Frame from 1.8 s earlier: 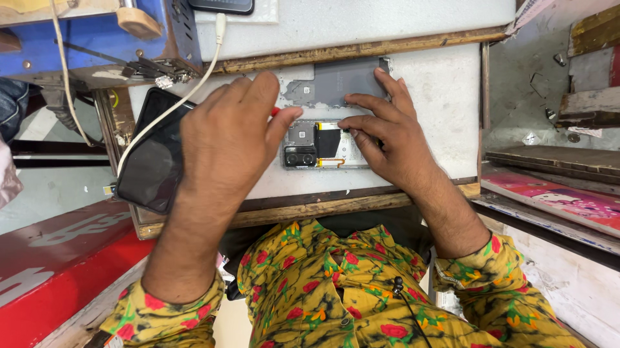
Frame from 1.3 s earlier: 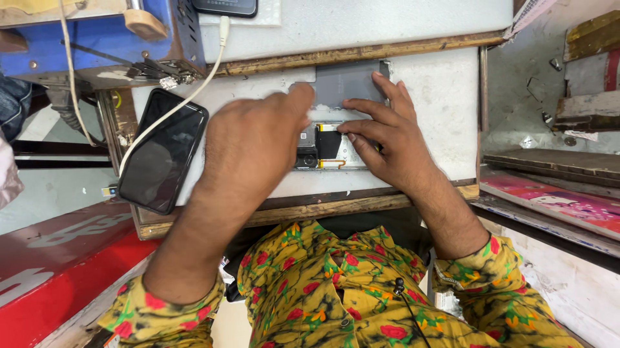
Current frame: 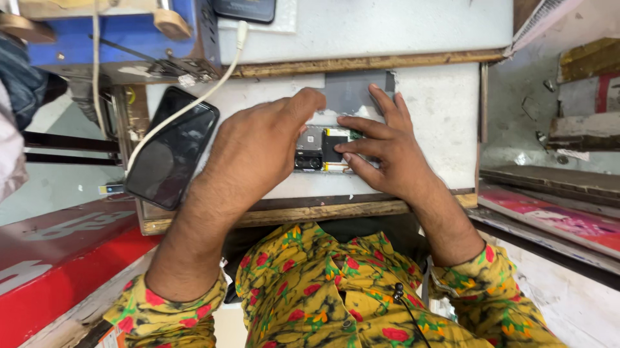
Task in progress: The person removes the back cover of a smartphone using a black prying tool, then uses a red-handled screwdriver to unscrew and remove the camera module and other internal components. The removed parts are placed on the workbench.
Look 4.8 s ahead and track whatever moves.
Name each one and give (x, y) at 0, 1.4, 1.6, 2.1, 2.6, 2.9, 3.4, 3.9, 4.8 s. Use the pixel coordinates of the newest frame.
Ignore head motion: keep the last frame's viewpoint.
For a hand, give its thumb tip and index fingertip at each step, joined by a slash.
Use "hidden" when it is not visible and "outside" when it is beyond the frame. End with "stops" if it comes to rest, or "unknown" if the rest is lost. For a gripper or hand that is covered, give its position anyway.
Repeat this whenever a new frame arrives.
red-handled screwdriver: hidden (250, 114) (251, 117) (285, 120) (283, 114) (284, 116) (285, 123) (282, 120) (263, 114)
left hand: (312, 121)/(308, 95) (269, 103)/(240, 87) (267, 117)/(250, 87) (297, 127)/(291, 119) (298, 121)/(286, 120) (299, 124)/(289, 119) (297, 129)/(292, 123) (299, 131)/(293, 125) (269, 115)/(264, 96)

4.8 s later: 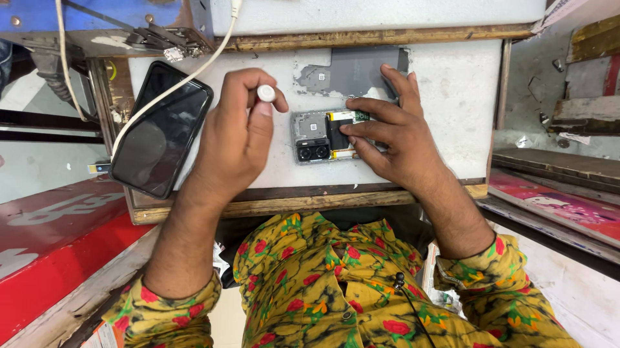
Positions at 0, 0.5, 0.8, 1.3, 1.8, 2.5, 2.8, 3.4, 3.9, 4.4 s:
red-handled screwdriver: (265, 96) (289, 100) (300, 92) (273, 84) (272, 94) (325, 110) (342, 125) (351, 123) (265, 87) (279, 103)
opened smartphone with exposed battery: (346, 134) (345, 134) (346, 135) (346, 135) (345, 134) (360, 136) (363, 136) (365, 136) (352, 136) (347, 135)
left hand: (271, 97)/(266, 76) (299, 125)/(296, 115) (295, 117)/(292, 111) (295, 115)/(281, 106) (302, 125)/(294, 120) (360, 132)/(360, 120) (366, 138)/(369, 122) (360, 138)/(366, 124) (298, 114)/(288, 109) (293, 128)/(307, 84)
right hand: (356, 143)/(347, 132) (356, 143)/(347, 133) (356, 144)/(347, 133) (355, 143)/(346, 133) (355, 142)/(347, 131) (365, 131)/(375, 127) (367, 128)/(376, 125) (359, 138)/(372, 131) (367, 137)/(374, 132) (379, 106)/(381, 101)

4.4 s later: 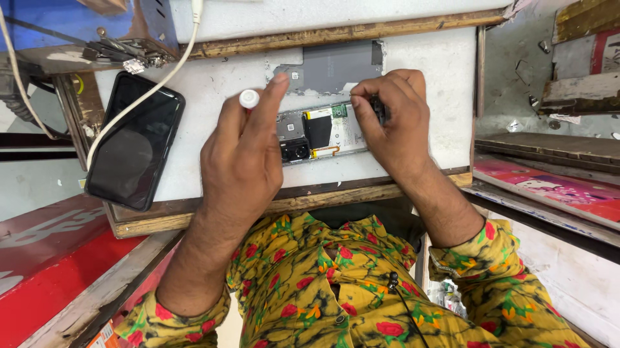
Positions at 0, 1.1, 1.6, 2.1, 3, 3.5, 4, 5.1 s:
red-handled screwdriver: (249, 102) (285, 111) hidden hidden hidden hidden (286, 111) (235, 155)
left hand: (268, 127)/(274, 81) (300, 108)/(284, 86) (319, 122)/(309, 102) (309, 119)/(305, 92) (307, 116)/(311, 88) (311, 116)/(311, 87) (307, 111)/(289, 80) (258, 144)/(216, 128)
right hand: (358, 99)/(358, 93) (341, 142)/(323, 138) (346, 144)/(325, 138) (382, 106)/(363, 108) (337, 148)/(324, 138) (336, 147)/(324, 138) (334, 144)/(322, 126) (318, 126)/(318, 117)

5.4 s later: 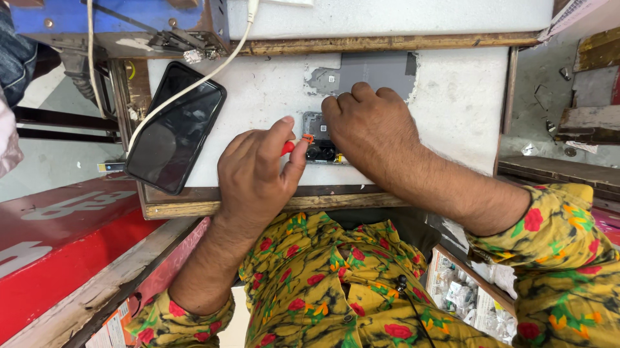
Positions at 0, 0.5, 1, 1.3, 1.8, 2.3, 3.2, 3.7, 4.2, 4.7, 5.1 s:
red-handled screwdriver: (288, 148) hidden hidden hidden hidden hidden (273, 142) (262, 151) (270, 141) (271, 143) (263, 132)
left hand: (303, 140)/(284, 119) (321, 145)/(314, 120) (315, 141)/(323, 123) (314, 147)/(325, 125) (321, 139)/(317, 115) (322, 140)/(312, 115) (302, 138)/(267, 115) (289, 148)/(254, 127) (293, 140)/(258, 119) (296, 139)/(260, 121) (286, 126)/(246, 110)
right hand: (345, 128)/(347, 117) (369, 84)/(378, 77) (388, 72)/(388, 64) (383, 99)/(375, 87) (345, 157)/(334, 143) (341, 150)/(334, 137) (321, 148)/(318, 134) (329, 147)/(327, 142) (329, 136)/(324, 126) (331, 133)/(324, 120) (326, 143)/(323, 128)

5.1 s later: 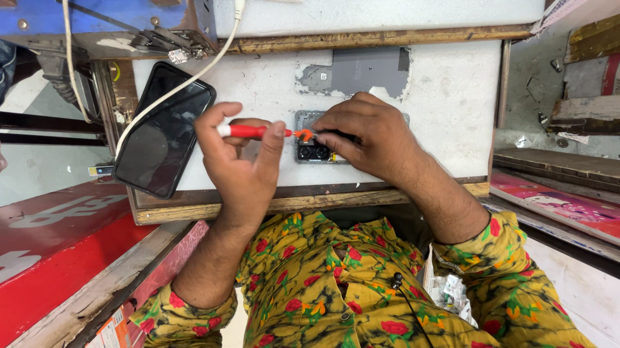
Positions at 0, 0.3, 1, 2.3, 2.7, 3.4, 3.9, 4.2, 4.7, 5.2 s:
red-handled screwdriver: (256, 131) (251, 123) (235, 151) (307, 148) (307, 147) (317, 135) (316, 131) (316, 131) (317, 136) (250, 134)
black camera module cover: (313, 151) (313, 151) (313, 151) (317, 151) (317, 151) (323, 151) (324, 151) (324, 150) (325, 152) (373, 91)
left hand: (279, 125)/(238, 110) (269, 112)/(233, 102) (252, 149)/(210, 136) (310, 164)/(301, 136) (309, 162)/(300, 133) (303, 175)/(301, 138) (298, 169)/(299, 136) (297, 168)/(299, 135) (303, 162)/(302, 138) (269, 140)/(262, 114)
right hand: (320, 141)/(316, 127) (319, 146)/(317, 127) (364, 85)/(384, 84) (328, 166)/(333, 140) (328, 165)/(335, 139) (328, 166)/(337, 139) (328, 166)/(338, 139) (328, 167)/(335, 140) (326, 165)/(334, 142) (375, 105)/(377, 88)

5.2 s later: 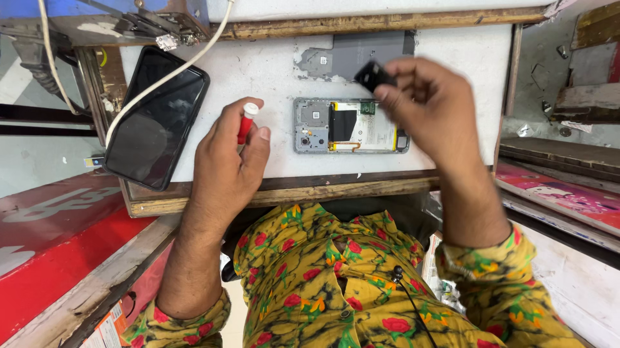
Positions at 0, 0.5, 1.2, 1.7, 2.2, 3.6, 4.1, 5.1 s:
red-handled screwdriver: (246, 125) (243, 126) (271, 141) (309, 134) (306, 131) hidden hidden hidden
opened smartphone with exposed battery: (352, 126) (352, 126) (352, 126) (352, 126) (351, 127) (348, 127) (347, 122) (340, 116)
black camera module cover: (375, 78) (413, 53) (412, 61) stops
left hand: (267, 131)/(258, 103) (248, 131)/(253, 110) (293, 137)/(265, 115) (331, 134)/(308, 112) (329, 130)/(309, 109) (346, 146)/(361, 117) (326, 140)/(352, 109) (322, 127)/(330, 100)
right hand: (377, 93)/(379, 75) (428, 51)/(429, 32) outside (419, 344)/(396, 335) (417, 122)/(403, 117) (348, 165)/(345, 144) (351, 162)/(343, 141) (337, 159)/(331, 137)

